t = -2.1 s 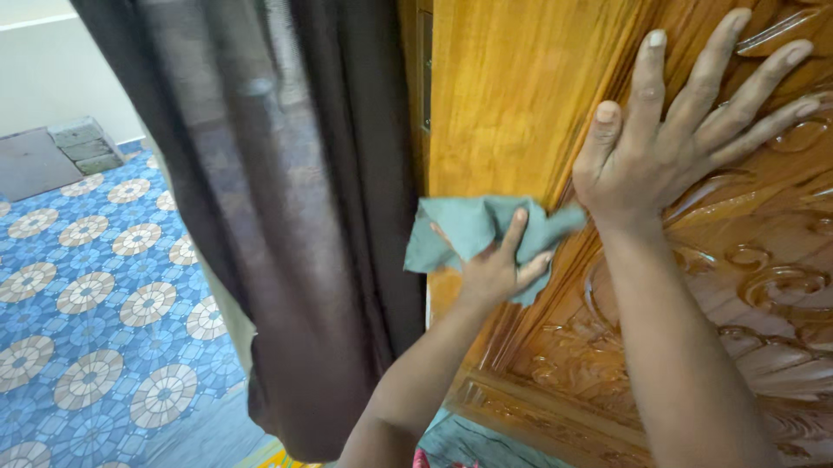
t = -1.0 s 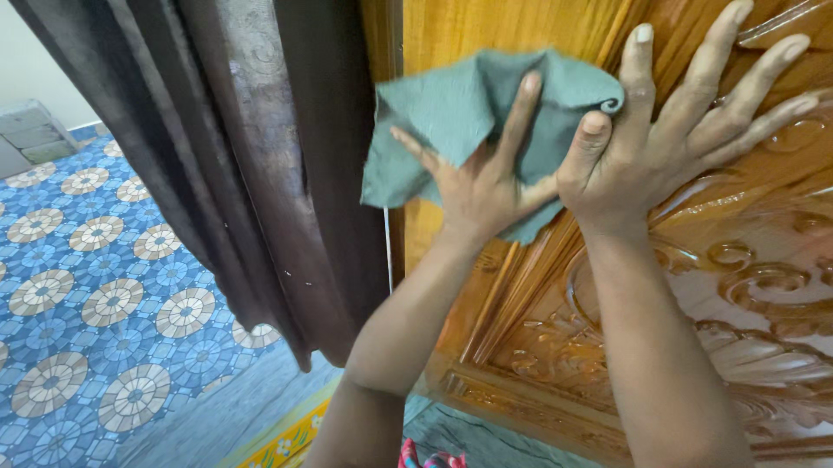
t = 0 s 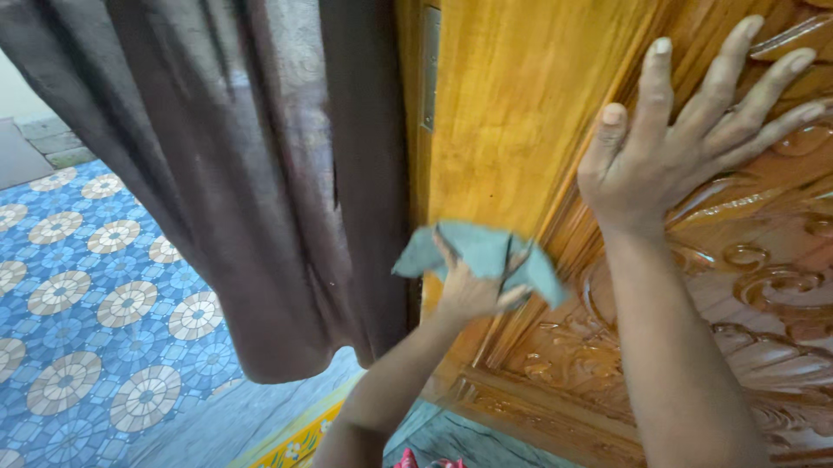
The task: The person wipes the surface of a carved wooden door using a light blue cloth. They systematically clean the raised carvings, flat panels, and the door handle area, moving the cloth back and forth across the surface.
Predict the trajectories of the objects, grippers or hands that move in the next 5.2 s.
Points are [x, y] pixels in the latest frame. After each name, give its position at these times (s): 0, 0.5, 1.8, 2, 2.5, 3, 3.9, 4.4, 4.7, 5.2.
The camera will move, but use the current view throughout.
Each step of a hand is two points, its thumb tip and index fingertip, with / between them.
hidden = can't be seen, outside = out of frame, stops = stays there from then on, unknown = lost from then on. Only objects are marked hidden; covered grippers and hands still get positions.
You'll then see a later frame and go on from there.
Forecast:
light blue cloth: [479, 257] [544, 56] [431, 333] [472, 297] [517, 267] [463, 360] [594, 115] [602, 135] [607, 147] [615, 166]
left hand: [530, 289]/[525, 246] [644, 89]/outside [440, 358]/[442, 345] [488, 330]/[490, 311] [552, 298]/[568, 256] [480, 387]/[493, 368] [519, 199]/[507, 167] [544, 198]/[551, 159] [540, 197]/[548, 160] [520, 219]/[521, 174]
right hand: [623, 110]/[657, 49] [646, 122]/[684, 74] [652, 142]/[699, 92] [649, 140]/[694, 92] [642, 139]/[694, 88] [631, 136]/[673, 90] [505, 119]/[529, 52] unknown

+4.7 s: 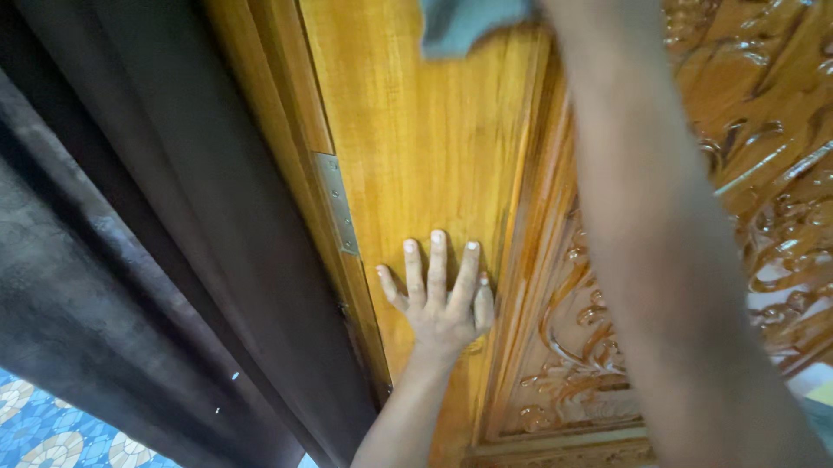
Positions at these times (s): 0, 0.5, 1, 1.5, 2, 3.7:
light blue cloth: [516, 219] [529, 231] [512, 405] [565, 338] [565, 330] [668, 169]
left hand: [479, 276]/[472, 242] [473, 306]/[457, 267] [505, 327]/[484, 293] [498, 327]/[479, 299] [495, 333]/[477, 299] [512, 316]/[491, 286]

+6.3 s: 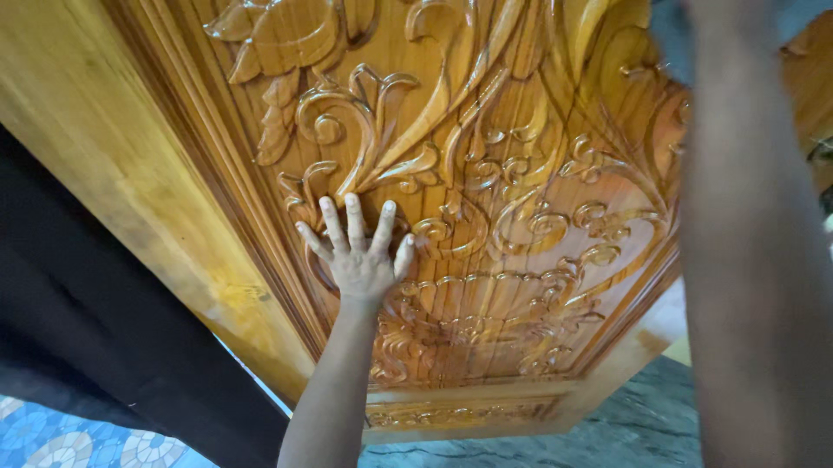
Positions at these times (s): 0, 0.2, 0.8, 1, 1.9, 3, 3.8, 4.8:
light blue cloth: hidden [604, 56] [516, 237] [518, 271] [477, 221] [644, 217] [549, 160] hidden
left hand: [409, 235]/[392, 202] [402, 233]/[386, 204] [400, 233]/[387, 204] [393, 234]/[390, 204] [387, 243]/[378, 211] [389, 243]/[382, 214] [388, 236]/[376, 208] [468, 188]/[453, 149]

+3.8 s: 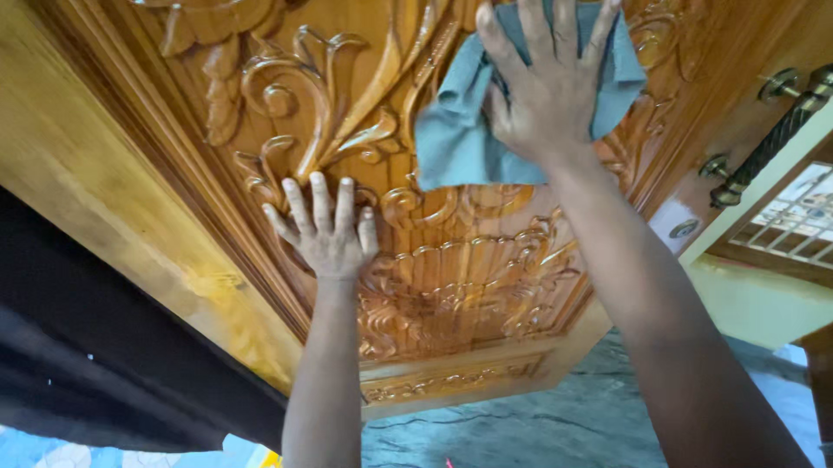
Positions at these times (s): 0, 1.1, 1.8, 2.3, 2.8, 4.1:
light blue cloth: [521, 104] hidden hidden [563, 61] hidden [605, 218]
left hand: [363, 208]/[347, 179] [440, 144]/[418, 102] [446, 142]/[423, 102] [446, 138]/[436, 102] [452, 127]/[415, 93] [529, 188]/[495, 163]

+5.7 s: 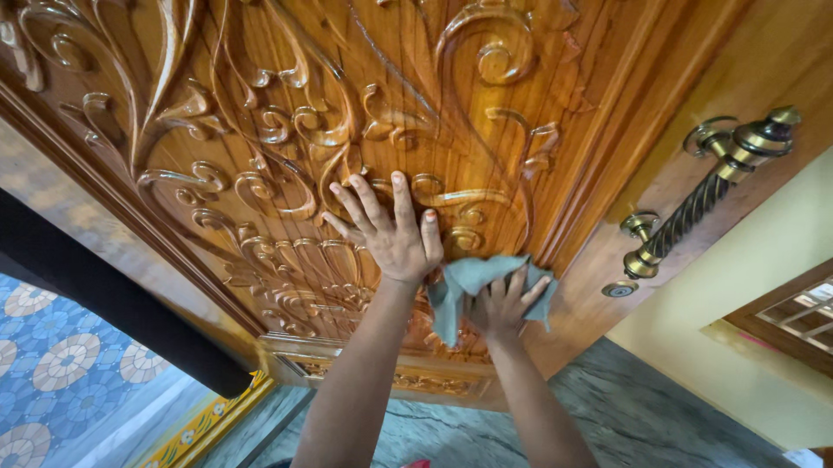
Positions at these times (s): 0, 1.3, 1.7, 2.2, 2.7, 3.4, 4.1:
light blue cloth: [488, 289] hidden [519, 281] [665, 370] [659, 189] [572, 293] [759, 206]
left hand: [428, 209]/[395, 172] [425, 220]/[395, 181] [438, 227]/[414, 189] [436, 228]/[410, 191] stops

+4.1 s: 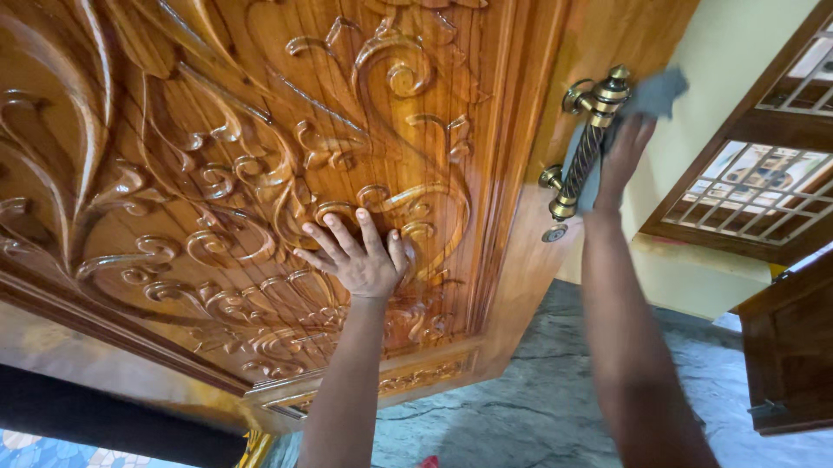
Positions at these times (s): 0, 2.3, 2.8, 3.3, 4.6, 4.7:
light blue cloth: [631, 124] hidden hidden [576, 30] [591, 110] [559, 121]
left hand: [393, 232]/[359, 209] [538, 120]/[539, 69] [539, 113]/[540, 63] [522, 115]/[522, 66] [515, 124]/[515, 83] [517, 128]/[513, 86]

